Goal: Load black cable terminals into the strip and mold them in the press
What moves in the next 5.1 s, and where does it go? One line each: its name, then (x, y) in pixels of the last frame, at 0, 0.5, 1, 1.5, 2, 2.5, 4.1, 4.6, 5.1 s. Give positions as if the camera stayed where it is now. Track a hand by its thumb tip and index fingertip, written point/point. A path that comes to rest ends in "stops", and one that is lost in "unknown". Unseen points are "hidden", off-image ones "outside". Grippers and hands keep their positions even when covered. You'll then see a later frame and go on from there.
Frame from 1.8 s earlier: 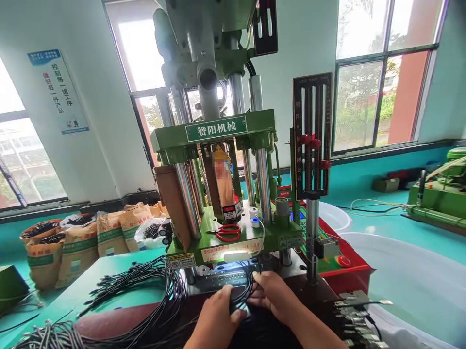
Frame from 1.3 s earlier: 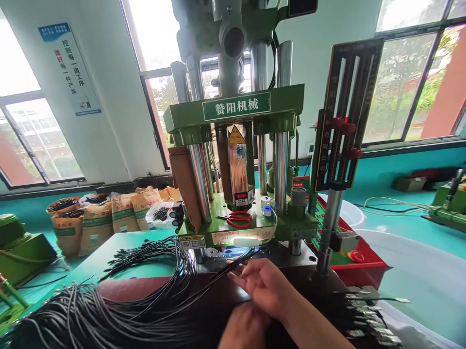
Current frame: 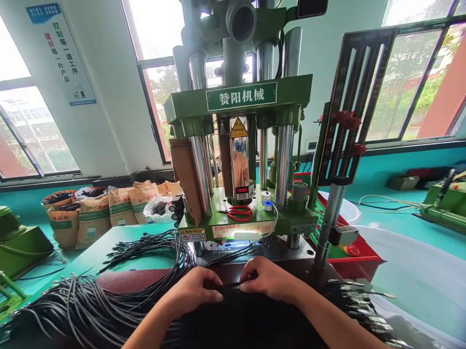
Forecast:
bunch of black cables with terminals: (231, 287) (230, 285) (228, 283) (228, 284) (228, 286) (235, 273) hidden hidden (273, 323)
left hand: (222, 300)/(222, 289) (221, 293)/(220, 288) (220, 293)/(220, 288) (219, 290)/(220, 288) (221, 298)/(221, 287) (214, 278)/(212, 274) unknown
right hand: (243, 289)/(241, 286) (240, 295)/(239, 285) (238, 293)/(241, 291) (239, 307)/(240, 295) (237, 306)/(238, 293) (264, 281)/(262, 275) (303, 297)/(287, 282) (252, 255)/(251, 248) (305, 286)/(293, 279)

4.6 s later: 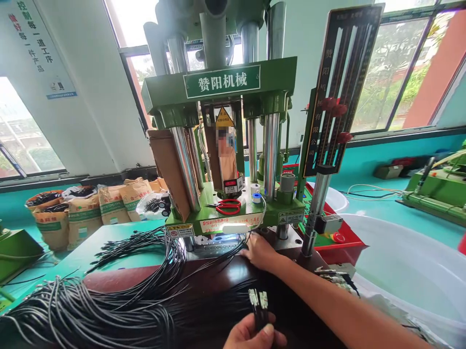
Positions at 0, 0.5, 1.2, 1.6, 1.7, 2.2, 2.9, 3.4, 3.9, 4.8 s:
bunch of black cables with terminals: hidden (257, 312) (278, 315) (278, 313) (277, 312) (278, 314) (282, 319) (268, 309) (278, 311) (274, 311)
long metal terminal strip: hidden (273, 259) (290, 291) (289, 293) (289, 293) (298, 304) (294, 303) (300, 307) (295, 303) (300, 309)
right hand: (240, 248)/(240, 241) (289, 274)/(278, 268) (299, 294)/(288, 282) unknown

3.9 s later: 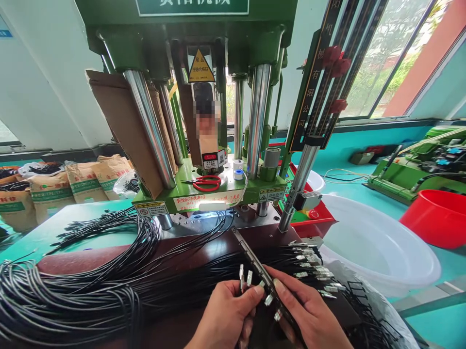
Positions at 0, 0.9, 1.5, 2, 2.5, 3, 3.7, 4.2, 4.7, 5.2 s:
bunch of black cables with terminals: (248, 288) (243, 288) (240, 288) (234, 286) (237, 287) (234, 286) (235, 284) (228, 295) (236, 295) (237, 294)
long metal terminal strip: (266, 278) (270, 284) (263, 288) (269, 288) (266, 289) (266, 287) (265, 289) (267, 286) (265, 289) hidden
left hand: (266, 283)/(254, 303) (257, 276)/(252, 290) (259, 286)/(253, 296) (248, 277)/(244, 282) (251, 278)/(245, 293) (248, 278)/(244, 291) (251, 280)/(246, 292) (216, 258)/(222, 260) (240, 279)/(238, 296) (240, 277)/(234, 296)
right hand: (274, 284)/(259, 270) (279, 286)/(264, 273) (276, 295)/(260, 280) (280, 293)/(266, 281) (280, 294)/(265, 281) (280, 296)/(263, 281) (277, 298)/(260, 284) (279, 290)/(263, 281) (276, 291)/(262, 285) unknown

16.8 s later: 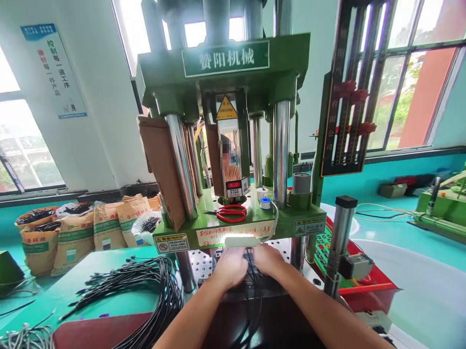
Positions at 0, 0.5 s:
bunch of black cables with terminals: (253, 287) (248, 296)
left hand: (242, 258)/(245, 249) (235, 264)/(233, 249)

